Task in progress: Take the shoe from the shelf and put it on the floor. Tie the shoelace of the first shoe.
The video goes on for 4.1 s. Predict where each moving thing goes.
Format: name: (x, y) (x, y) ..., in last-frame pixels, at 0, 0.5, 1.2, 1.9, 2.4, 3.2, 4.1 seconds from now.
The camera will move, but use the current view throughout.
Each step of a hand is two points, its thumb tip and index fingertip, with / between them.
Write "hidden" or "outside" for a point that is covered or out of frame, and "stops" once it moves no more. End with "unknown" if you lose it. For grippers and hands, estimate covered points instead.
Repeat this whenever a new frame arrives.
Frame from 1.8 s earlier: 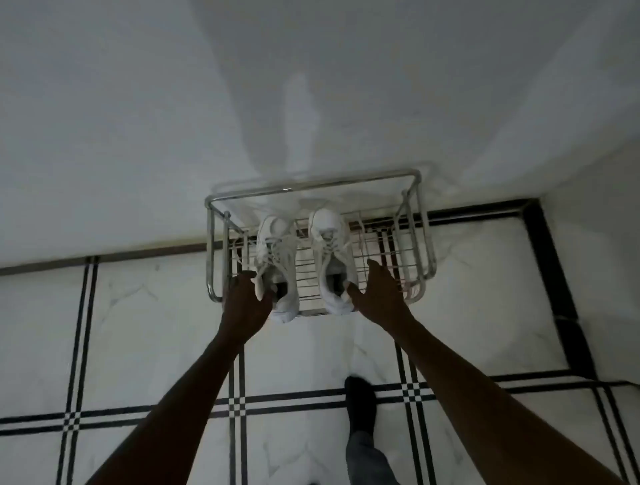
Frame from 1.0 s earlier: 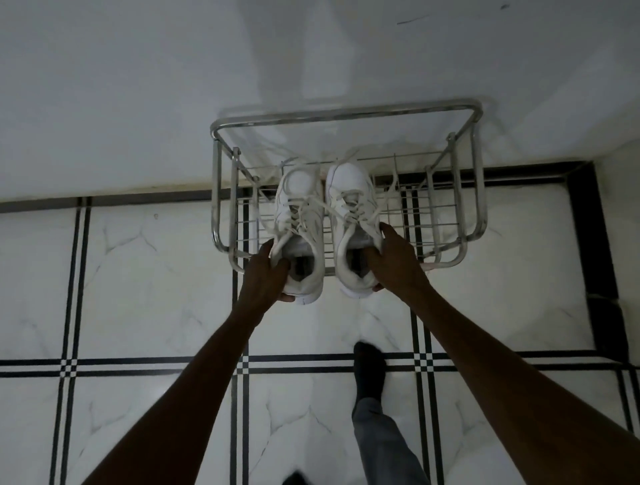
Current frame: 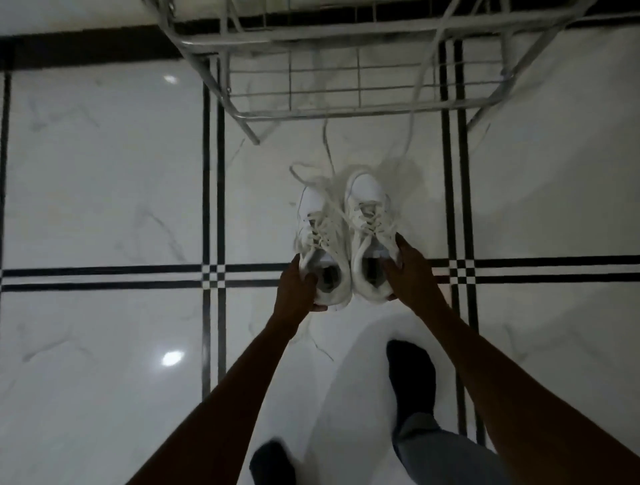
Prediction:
white lace-up sneaker: (323, 245) (320, 240) (320, 251) (309, 265) (309, 264) (306, 270) (306, 272)
white lace-up sneaker: (371, 235) (360, 237) (359, 252) stops
left hand: (312, 274)/(313, 253) (319, 258)/(306, 244) (296, 240)/(297, 243) (289, 250)/(288, 258) (298, 256)/(299, 255) (280, 235)/(289, 238) (290, 236)/(295, 236)
right hand: (385, 257)/(388, 236) (366, 254)/(382, 238) (332, 233)/(330, 233) (321, 239)/(325, 244) (315, 255)/(320, 256) (314, 222)/(312, 221) (311, 238)/(311, 235)

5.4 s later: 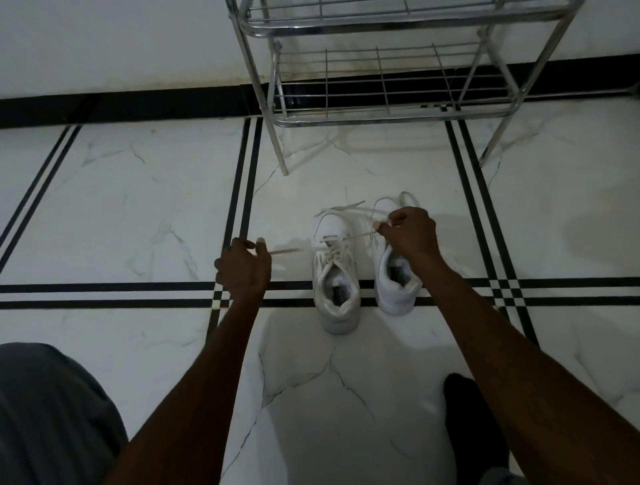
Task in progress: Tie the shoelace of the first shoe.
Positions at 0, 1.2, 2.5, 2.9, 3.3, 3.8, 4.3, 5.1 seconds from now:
left hand: (258, 241)/(253, 251) (317, 264)/(320, 251) (300, 277)/(311, 266) (297, 280)/(301, 272) (296, 264)/(301, 268) (302, 224)/(313, 237) (310, 226)/(319, 230) (329, 234)/(317, 219)
right hand: (377, 222)/(390, 220) (356, 255)/(350, 256) (353, 260)/(352, 263) (350, 263)/(352, 265) (353, 262)/(357, 265) (346, 216)/(335, 229) (334, 232)/(337, 223) (327, 236)/(325, 229)

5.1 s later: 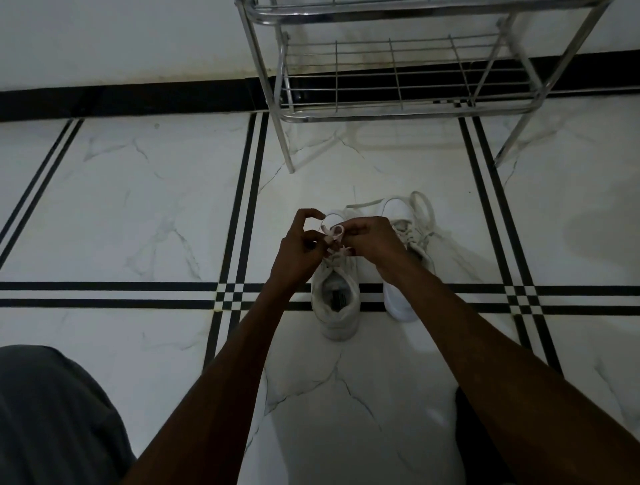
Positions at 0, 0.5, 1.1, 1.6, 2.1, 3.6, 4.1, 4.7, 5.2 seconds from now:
white lace-up sneaker: (335, 276) (335, 276) (334, 278) (334, 273) (335, 272) (335, 272) (335, 273) (335, 271) (304, 266)
left hand: (336, 236)/(324, 219) (321, 244)/(309, 233) (320, 246)/(329, 230) (298, 257)/(300, 255) (277, 261)/(285, 262) (315, 263)/(316, 249) (300, 281)/(306, 271) (310, 259)/(310, 256) (282, 247)/(292, 252)
right hand: (334, 238)/(332, 230) (330, 238)/(328, 233) (332, 241)/(335, 236) (366, 258)/(371, 255) (373, 256)/(375, 258) (358, 261)/(347, 249) (373, 258)/(364, 260) (350, 259)/(353, 259) (327, 254)/(325, 244)

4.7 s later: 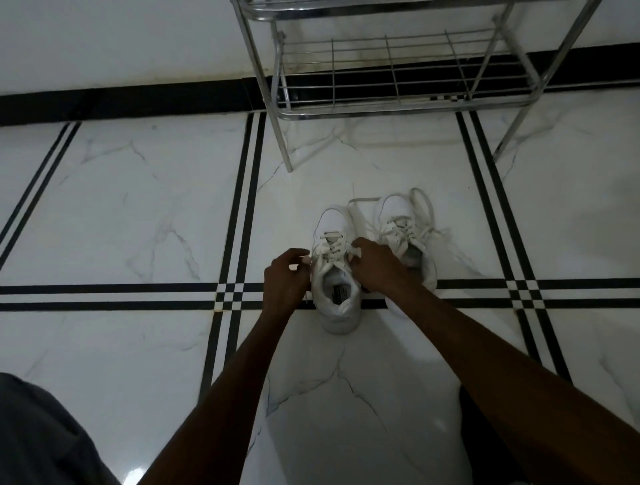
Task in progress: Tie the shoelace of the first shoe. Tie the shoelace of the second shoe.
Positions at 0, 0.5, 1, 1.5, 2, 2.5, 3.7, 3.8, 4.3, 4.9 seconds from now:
white lace-up sneaker: (336, 268) (304, 263) (315, 259) stops
white lace-up sneaker: (404, 252) (404, 252) (411, 254) (410, 254) (387, 266) stops
left hand: (310, 257)/(310, 254) (282, 245)/(292, 250) (396, 238)/(389, 256) (405, 241)/(403, 236) (369, 241)/(370, 241) (375, 244)/(369, 248) (381, 218)/(376, 201) (374, 223)/(369, 218) (332, 183)/(340, 202) (335, 226)/(318, 216)
right hand: (350, 256)/(354, 256) (327, 251)/(325, 242) (435, 210)/(436, 229) (419, 236)/(418, 234) (404, 247)/(409, 240) (402, 237)/(404, 243) (399, 216)/(406, 209) (398, 216)/(403, 209) (408, 203)/(394, 213) (420, 251)/(432, 227)

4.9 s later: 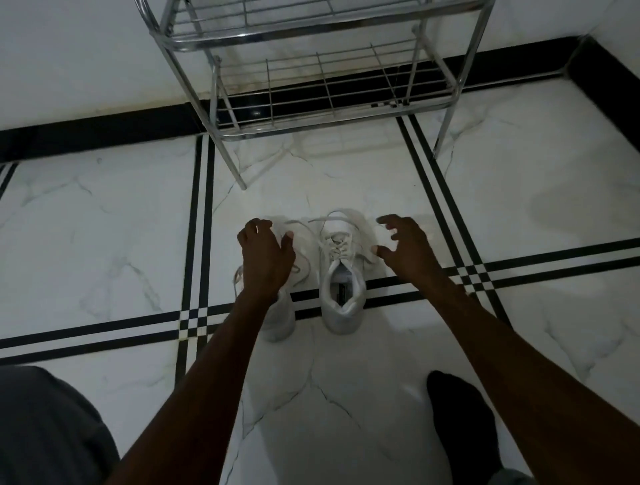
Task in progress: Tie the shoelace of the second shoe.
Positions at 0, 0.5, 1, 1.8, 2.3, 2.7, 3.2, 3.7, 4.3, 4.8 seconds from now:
left hand: (288, 238)/(271, 231) (315, 250)/(328, 250) (299, 283)/(311, 272) (312, 271)/(317, 278) (314, 255)/(312, 271) (305, 222)/(319, 242) (322, 227)/(333, 229) (324, 241)/(324, 226) (326, 244)/(318, 225) (334, 243)/(338, 234)
right hand: (372, 252)/(380, 227) (359, 258)/(357, 258) (377, 264)/(370, 261) (374, 263)/(371, 267) (374, 256)/(372, 260) (363, 213)/(350, 234) (346, 235)/(337, 215) (337, 239)/(332, 237) (343, 249)/(341, 241) (338, 238)/(344, 234)

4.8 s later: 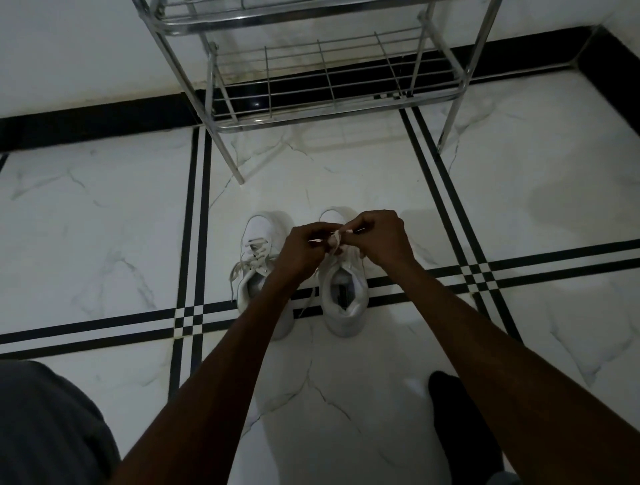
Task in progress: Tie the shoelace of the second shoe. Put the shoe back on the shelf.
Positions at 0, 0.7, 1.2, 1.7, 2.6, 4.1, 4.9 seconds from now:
white lace-up sneaker: (261, 274) (261, 274) (261, 274) (261, 274) (261, 274) (263, 277) (278, 249)
white lace-up sneaker: (342, 274) (342, 270) (343, 270) (335, 271) (337, 271) (324, 268) (325, 241)
left hand: (334, 241)/(339, 231) (308, 259)/(311, 254) (287, 272)/(295, 266) (282, 267)/(295, 260) (309, 275)/(320, 243) (242, 265)/(237, 275) (273, 269)/(263, 255)
right hand: (338, 236)/(344, 231) (383, 255)/(386, 248) (387, 260)/(394, 257) (385, 261)/(390, 255) (358, 263)/(354, 230) (331, 281)/(337, 259) (336, 250)/(339, 230)

